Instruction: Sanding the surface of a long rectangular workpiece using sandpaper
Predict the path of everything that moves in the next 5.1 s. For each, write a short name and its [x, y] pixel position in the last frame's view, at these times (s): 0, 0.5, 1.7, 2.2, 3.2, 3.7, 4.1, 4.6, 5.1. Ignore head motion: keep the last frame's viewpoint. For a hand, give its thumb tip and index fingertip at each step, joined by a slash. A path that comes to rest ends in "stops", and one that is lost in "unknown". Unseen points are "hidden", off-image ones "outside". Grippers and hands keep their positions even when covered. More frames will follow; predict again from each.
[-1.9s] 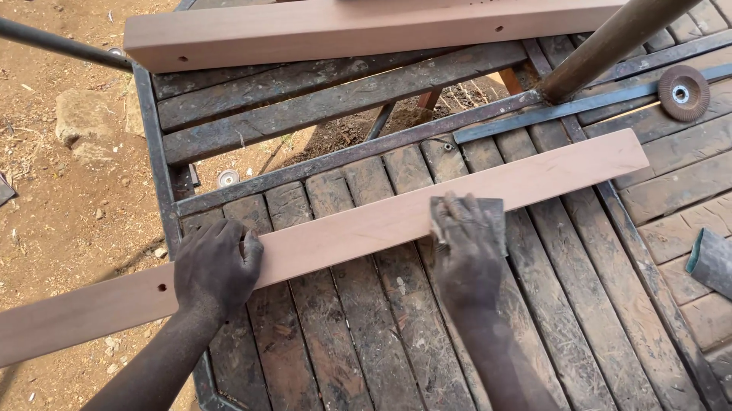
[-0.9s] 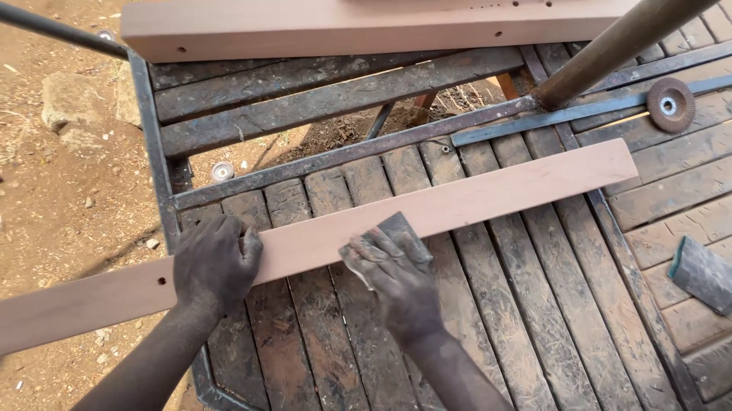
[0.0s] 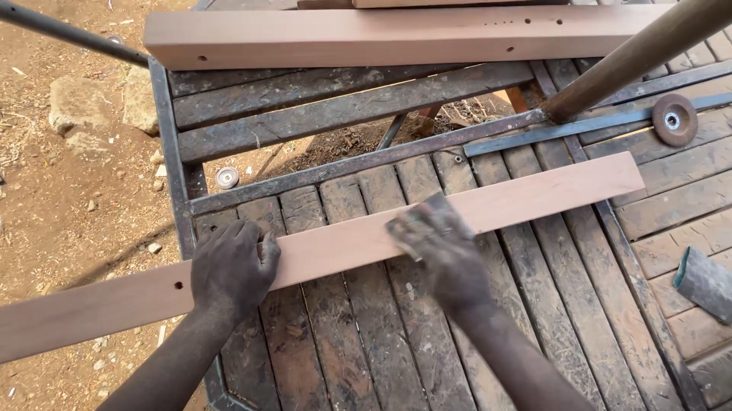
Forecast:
long pinkish wooden beam: [332, 248] [335, 247] [349, 247] [347, 250] [362, 247] [365, 242] [352, 246] [328, 249] [310, 253]
folded grey sandpaper sheet: [429, 226] [417, 222] [489, 204] [539, 194] [637, 199] [549, 197] [553, 210] [545, 213] [309, 258]
left hand: [269, 232]/[259, 247] [272, 232]/[259, 247] [268, 247]/[254, 250] [261, 248]/[248, 252] [247, 248]/[239, 254] [252, 245]/[246, 248] [264, 239]/[254, 247] [275, 231]/[261, 239] [227, 247]/[220, 243]
right hand: [412, 245]/[392, 232] [403, 249]/[379, 231] [472, 220]/[459, 201] [535, 216]/[508, 189] [608, 196]/[623, 186] [511, 208]/[516, 183] [515, 210]/[532, 182] [513, 215]/[517, 195] [270, 280]/[284, 245]

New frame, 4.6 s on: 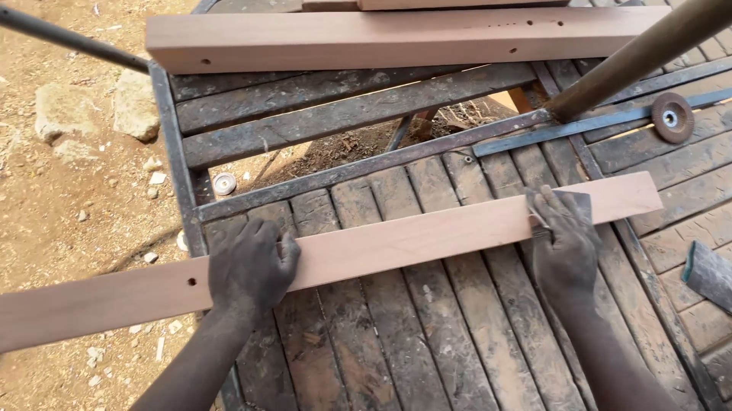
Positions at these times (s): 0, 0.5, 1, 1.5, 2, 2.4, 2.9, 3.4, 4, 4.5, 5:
long pinkish wooden beam: [343, 253] [327, 257] [367, 246] [492, 186] [500, 182] [497, 180] [478, 185] [453, 193] [454, 189] [445, 189] [448, 184]
folded grey sandpaper sheet: [560, 213] [330, 262] [333, 260] [527, 181] [430, 197] [311, 210] [281, 220] [280, 244] [275, 246] [371, 216] [412, 227]
left hand: [290, 235]/[275, 244] [242, 253]/[233, 249] [1, 252]/[2, 282] [231, 180]/[216, 188] [231, 185]/[239, 200] [234, 195]/[244, 197] [225, 193]/[236, 193] [259, 273]/[245, 226] [262, 283]/[241, 230] stops
right hand: [529, 216]/[532, 196] [290, 286]/[303, 249] [290, 286]/[301, 250] [497, 187]/[513, 162] [400, 222]/[403, 194] [281, 243]/[282, 214] [244, 250]/[244, 220] [241, 267]/[248, 237] [252, 278]/[242, 247] [355, 235]/[355, 212] [391, 240]/[400, 217]

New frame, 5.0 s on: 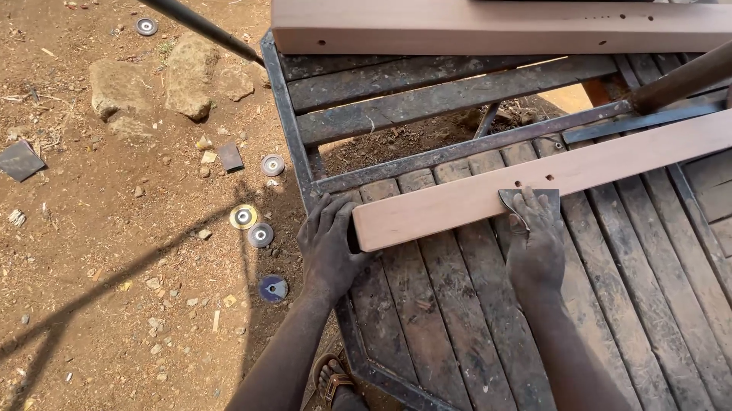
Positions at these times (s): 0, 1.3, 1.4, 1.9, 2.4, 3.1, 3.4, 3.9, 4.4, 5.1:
long pinkish wooden beam: [578, 169] [592, 170] [580, 173] [590, 168] [589, 167] [598, 167] [600, 166] [608, 165] [584, 171] [571, 172]
folded grey sandpaper sheet: [531, 208] [462, 211] [523, 194] [565, 181] [530, 188] [498, 214] [556, 197] [578, 190] [533, 201] [486, 210]
left hand: [379, 252]/[357, 205] [379, 251]/[357, 205] [380, 253]/[356, 206] [378, 255]/[360, 204] [375, 252]/[359, 204] [380, 252]/[366, 202] [382, 250]/[366, 202] [377, 255]/[361, 206] [404, 237]/[395, 188] [410, 185]/[378, 190]
right hand: [509, 220]/[516, 199] [450, 244]/[438, 214] [504, 208]/[507, 186] [571, 215]/[552, 168] [508, 209]/[508, 184] [470, 227]/[474, 209] [541, 215]/[543, 202] [554, 200]/[563, 184] [483, 204]/[498, 182] [446, 223]/[449, 199]

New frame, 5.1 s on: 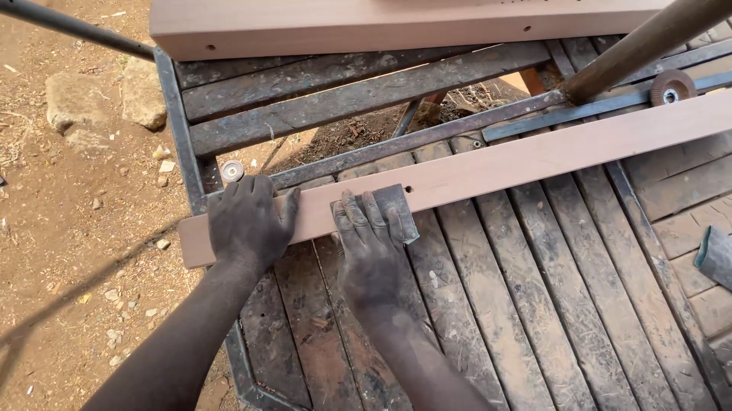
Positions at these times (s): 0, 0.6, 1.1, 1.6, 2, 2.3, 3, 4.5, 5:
long pinkish wooden beam: [475, 172] [460, 170] [455, 175] [459, 174] [463, 172] [468, 172] [466, 178] [394, 213] [399, 212]
folded grey sandpaper sheet: [376, 218] [474, 203] [441, 208] [394, 221] [432, 204] [446, 202] [424, 196] [531, 220] [616, 199]
left hand: [299, 193]/[269, 200] [297, 192]/[268, 199] [300, 194]/[268, 199] [300, 194]/[269, 201] [300, 193]/[269, 200] [300, 196]/[267, 199] [287, 257]/[270, 208] [305, 250]/[282, 201] [309, 254]/[280, 202]
right hand: [333, 234]/[334, 208] [443, 213]/[445, 195] [411, 213]/[409, 203] [370, 239]/[360, 226] [410, 227]/[405, 213] [423, 229]/[422, 209] [393, 202]/[397, 188] [506, 227]/[511, 214] [591, 194]/[596, 183]

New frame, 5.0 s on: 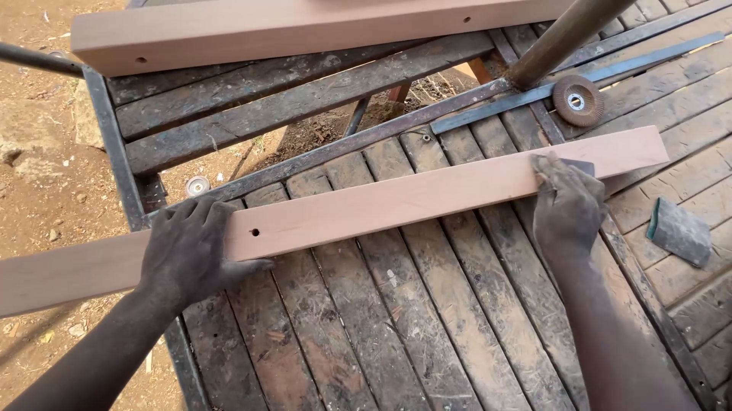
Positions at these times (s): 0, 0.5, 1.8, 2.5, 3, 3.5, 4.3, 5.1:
long pinkish wooden beam: [355, 211] [370, 205] [396, 200] [398, 203] [396, 202] [398, 205] [394, 204] [380, 240]
folded grey sandpaper sheet: [565, 178] [554, 163] [648, 169] [660, 160] [582, 168] [526, 174] [575, 171] [489, 258]
left hand: [263, 263]/[229, 212] [366, 240]/[334, 193] [441, 195]/[400, 184] [442, 197]/[407, 184] [443, 197]/[406, 184] [441, 199]/[407, 186] [411, 156]/[390, 165] [433, 248]/[411, 216]
right hand: [541, 176]/[545, 164] [523, 164]/[522, 146] [632, 183]/[637, 148] [652, 169]/[667, 153] [569, 187]/[553, 153] [491, 194]/[480, 170] [538, 188]/[538, 161] [489, 272]/[483, 242]

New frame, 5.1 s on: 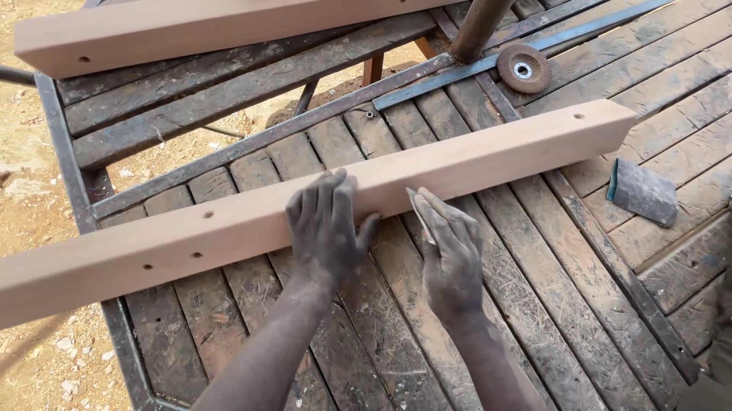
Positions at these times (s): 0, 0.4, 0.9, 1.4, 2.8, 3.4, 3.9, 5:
long pinkish wooden beam: [320, 210] [323, 221] [324, 224] [310, 222] [276, 219] [328, 217] [325, 214] [299, 213]
folded grey sandpaper sheet: [426, 217] [553, 149] [351, 217] [373, 203] [59, 287] [121, 306] [149, 295] [194, 263]
left hand: [378, 216]/[349, 183] [299, 209]/[282, 195] [186, 221]/[190, 239] [194, 223]/[183, 241] [7, 256]/[68, 260] [70, 268]/[119, 259] [104, 309]/[107, 274] [136, 313]/[120, 274]
right hand: [426, 231]/[418, 201] [555, 161]/[556, 126] [361, 238]/[314, 216] [344, 217]/[336, 184] [65, 323]/[9, 290] [151, 342]/[84, 315] [167, 329]/[111, 303] [184, 302]/[174, 267]

